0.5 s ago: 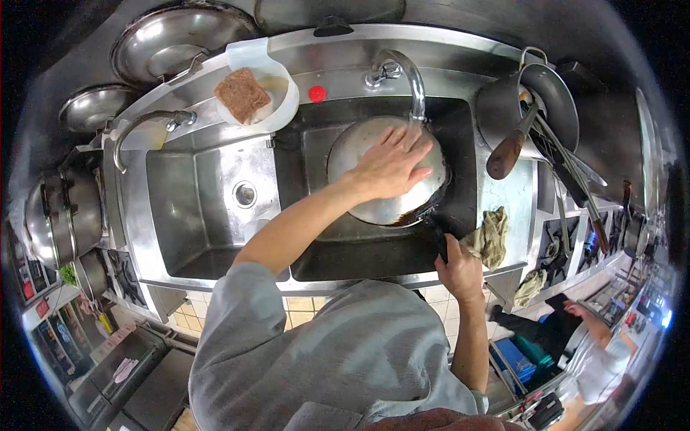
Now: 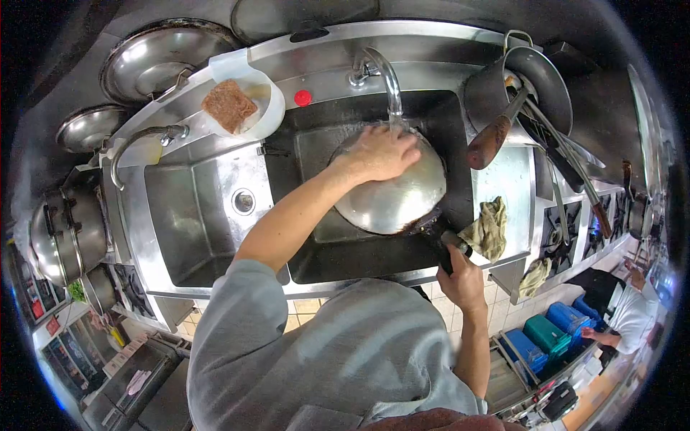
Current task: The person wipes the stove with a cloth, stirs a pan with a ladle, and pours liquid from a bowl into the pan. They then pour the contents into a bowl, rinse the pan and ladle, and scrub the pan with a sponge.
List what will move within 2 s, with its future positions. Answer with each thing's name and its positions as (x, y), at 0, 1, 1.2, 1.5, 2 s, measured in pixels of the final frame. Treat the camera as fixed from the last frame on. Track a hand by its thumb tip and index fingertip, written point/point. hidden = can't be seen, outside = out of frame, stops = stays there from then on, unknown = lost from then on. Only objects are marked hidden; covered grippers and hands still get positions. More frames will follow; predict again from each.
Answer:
metal frying pan with black handle: (390, 183) (440, 177) (461, 192) (469, 216) (511, 260)
chrome faucet knob: (357, 79) (366, 69) (367, 67) (367, 67) (360, 60)
left hand: (421, 163)/(419, 146) (368, 83)/(377, 86) (363, 65)/(375, 70) (367, 61)/(373, 68) (362, 55)/(371, 62)
right hand: (443, 268)/(450, 246) (448, 292)/(445, 279) (457, 308)/(459, 295) (466, 335)/(470, 320) (471, 361)/(476, 348)

